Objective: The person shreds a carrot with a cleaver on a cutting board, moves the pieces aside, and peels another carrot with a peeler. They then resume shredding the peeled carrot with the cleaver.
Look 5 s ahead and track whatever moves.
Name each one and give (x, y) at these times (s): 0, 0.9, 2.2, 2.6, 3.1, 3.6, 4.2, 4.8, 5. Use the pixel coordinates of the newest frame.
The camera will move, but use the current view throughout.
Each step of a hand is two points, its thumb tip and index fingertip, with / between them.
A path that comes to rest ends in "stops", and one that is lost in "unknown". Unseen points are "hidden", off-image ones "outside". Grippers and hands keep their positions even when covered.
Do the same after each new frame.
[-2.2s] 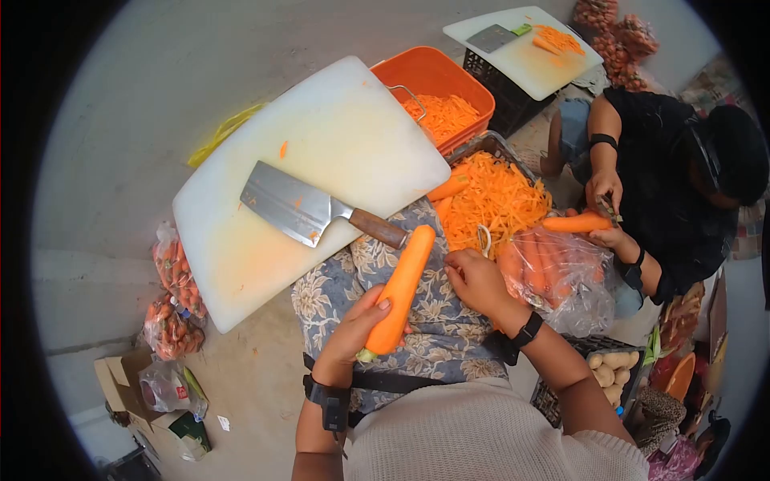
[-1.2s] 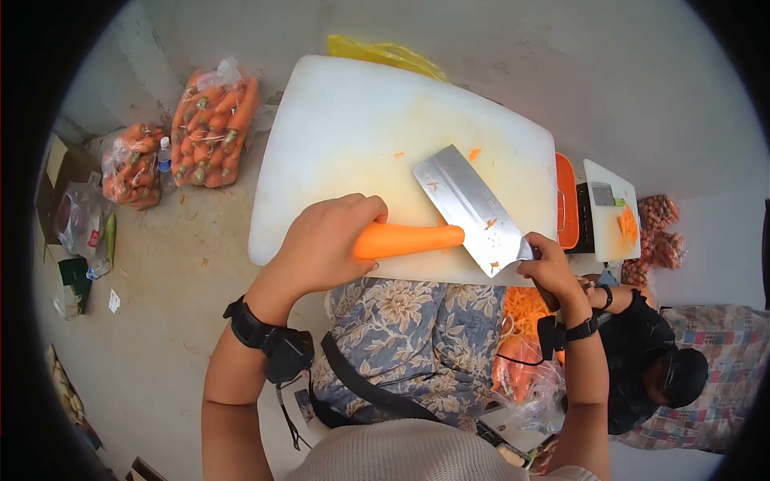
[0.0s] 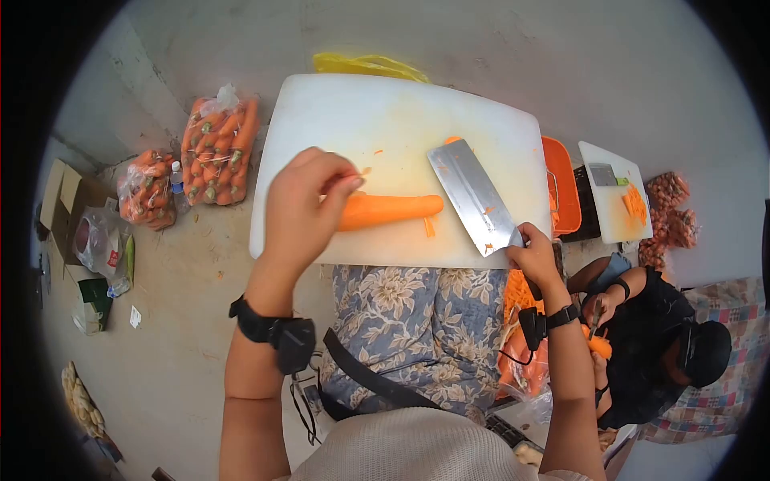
peeled carrot: (379, 210) (390, 194) (413, 249) (437, 231) (439, 230) (439, 228) (439, 230) (434, 241) (450, 233)
steel cleaver with wooden handle: (475, 201) (486, 207) (504, 242) (499, 201) (482, 208) (604, 170) (478, 210) (580, 281) (588, 286)
left hand: (350, 181)/(347, 175) (372, 233)/(355, 185) (425, 266)/(398, 240) (449, 247)/(424, 232) (452, 246)/(425, 233) (447, 245)/(422, 233) (448, 247)/(421, 232) (436, 267)/(419, 237) (450, 254)/(437, 221)
right hand: (511, 249)/(511, 240) (510, 250)/(510, 241) (517, 288)/(512, 278) (523, 277)/(526, 266) (503, 275)/(509, 265) (554, 265)/(555, 262) (498, 267)/(505, 273) (563, 312)/(561, 316) (566, 326)/(566, 329)

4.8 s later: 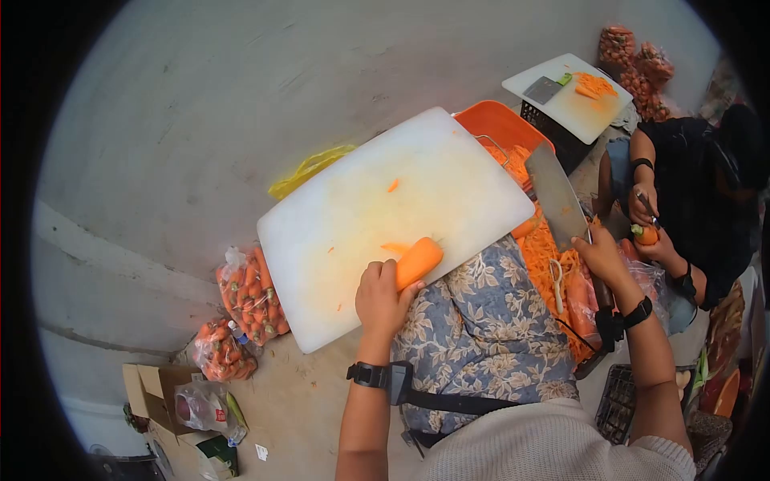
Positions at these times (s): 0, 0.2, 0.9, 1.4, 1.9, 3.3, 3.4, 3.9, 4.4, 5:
peeled carrot: (408, 267) (412, 253) (416, 250) (408, 244) (407, 252) (339, 302) (341, 301) (349, 293) (369, 275) (375, 273)
steel cleaver with wooden handle: (558, 202) (564, 201) (422, 186) (421, 211) (421, 220) (357, 248) (366, 238) (499, 187) (546, 201) (435, 225)
left hand: (423, 284)/(395, 271) (424, 268)/(397, 252) (423, 265)/(400, 251) (417, 260)/(391, 246) (417, 268)/(392, 252) (340, 289)/(308, 288) (340, 288)/(307, 287) (343, 281)/(301, 274) (360, 280)/(319, 257) (378, 288)/(347, 267)
right hand: (572, 239)/(576, 244) (581, 250)/(586, 252) (479, 247)/(485, 243) (477, 256)/(488, 253) (473, 257)/(483, 255) (386, 277)/(396, 280) (395, 263)/(403, 265) (513, 219)/(518, 222) (565, 254)/(568, 255) (488, 251)/(490, 242)

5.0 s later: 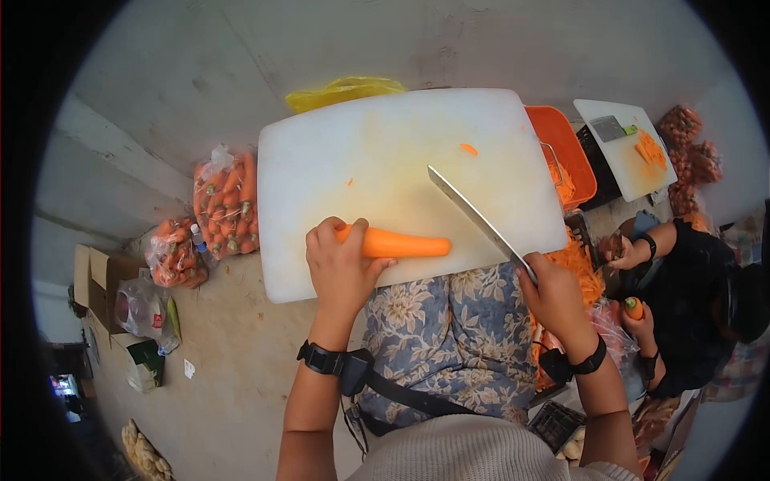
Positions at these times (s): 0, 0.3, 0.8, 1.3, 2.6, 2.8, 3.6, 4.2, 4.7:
peeled carrot: (391, 244) (417, 239) (421, 240) (426, 241) (306, 247) (274, 256) (387, 234) (405, 238) (399, 236)
steel cleaver with wooden handle: (478, 219) (478, 205) (489, 187) (485, 204) (414, 163) (344, 194) (586, 244) (487, 216) (457, 215)
left hand: (386, 261)/(362, 225) (418, 259)/(390, 227) (418, 258)/(398, 233) (419, 261)/(399, 232) (317, 267)/(288, 251) (282, 275)/(254, 268) (372, 259)/(360, 231) (382, 256)/(387, 228) (418, 251)/(417, 231)
right hand: (522, 273)/(526, 264) (515, 269)/(517, 258) (517, 262)/(527, 260) (510, 259)/(520, 260) (435, 219)/(440, 222) (377, 235)/(384, 239) (572, 279)/(570, 278) (535, 271)/(543, 267) (515, 254)/(516, 246)

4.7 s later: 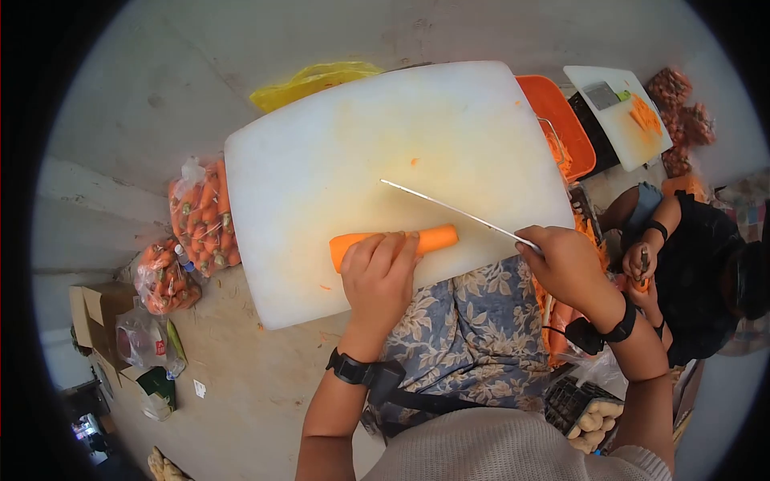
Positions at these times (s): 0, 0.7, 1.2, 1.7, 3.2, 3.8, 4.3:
peeled carrot: (392, 244) (377, 249) stops
steel cleaver with wooden handle: (455, 212) (448, 259) (461, 263) (410, 259) (427, 271) (385, 254) (428, 269)
left hand: (415, 258)/(413, 237) (407, 272)/(409, 261) (407, 274)/(412, 262) (407, 263)/(415, 253) (414, 272)/(411, 250) (403, 260)/(411, 249) (409, 267)/(413, 253)
right hand: (523, 251)/(523, 241) (540, 277)/(521, 250) (545, 265)/(520, 240) (508, 257)/(479, 230) (546, 284)/(508, 244) (486, 254)/(470, 237) (543, 287)/(511, 247)

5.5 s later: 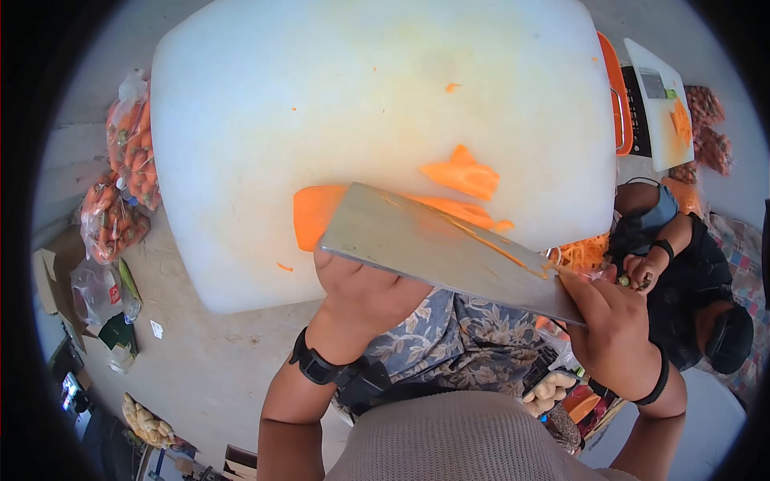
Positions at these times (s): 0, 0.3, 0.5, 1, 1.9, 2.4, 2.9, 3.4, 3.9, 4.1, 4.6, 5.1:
steel cleaver with wooden handle: (443, 250) (434, 252) (412, 244) (403, 236) (371, 202) (430, 243) (401, 233) (404, 215) (398, 203) (401, 205) (382, 192) (430, 240)
left hand: (424, 252)/(431, 240) (425, 258)/(428, 237) (423, 253)/(430, 239) (416, 252)/(427, 242) (418, 242)/(430, 232) (413, 249)/(428, 239) (414, 244)/(429, 230) (419, 235)/(424, 224) (388, 242)/(390, 223) (407, 241)/(402, 225) (409, 240)/(403, 222) (396, 237)/(400, 223)
right hand: (579, 323)/(566, 270) (578, 314)/(560, 261) (561, 297)/(545, 250) (554, 300)/(546, 257) (512, 256)/(515, 247) (563, 316)/(558, 274) (548, 298)/(547, 280) (525, 280)/(524, 271) (527, 276)/(527, 265) (529, 274)/(534, 270) (506, 265)/(509, 247) (550, 321)/(554, 307)

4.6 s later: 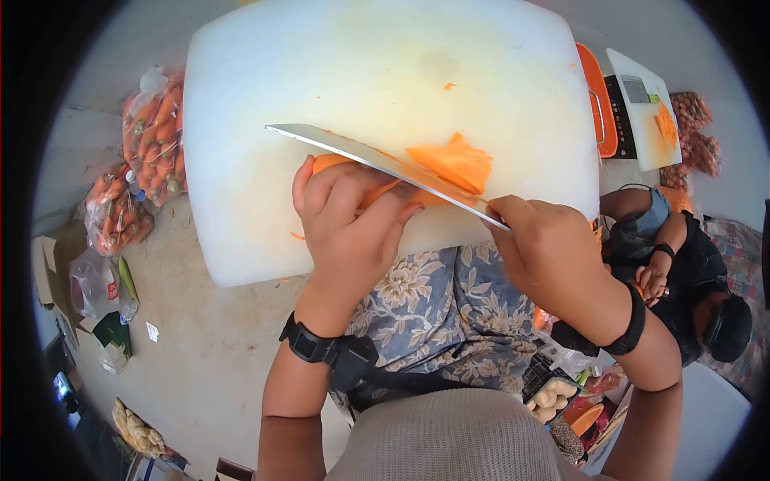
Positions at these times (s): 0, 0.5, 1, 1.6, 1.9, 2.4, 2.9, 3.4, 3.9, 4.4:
steel cleaver with wooden handle: (390, 168) (431, 212) (405, 193) (400, 196) (413, 207) (362, 170) (400, 204) (389, 195) (364, 170) (398, 207)
left hand: (413, 209)/(408, 190) (401, 208)/(406, 191) (411, 212)/(410, 201) (396, 206)/(402, 188) (394, 208)/(401, 195) (415, 213)/(411, 202) (393, 207)/(399, 189) (398, 211)/(404, 201) (400, 211)/(401, 196) (385, 213)/(394, 196)
right hand: (502, 233)/(502, 215) (547, 288)/(550, 270) (530, 262)/(523, 242) (529, 270)/(528, 261) (537, 280)/(536, 269) (482, 230)/(485, 222) (536, 280)/(533, 267) (521, 264)/(518, 251) (492, 245)/(493, 232) (530, 282)/(532, 270)

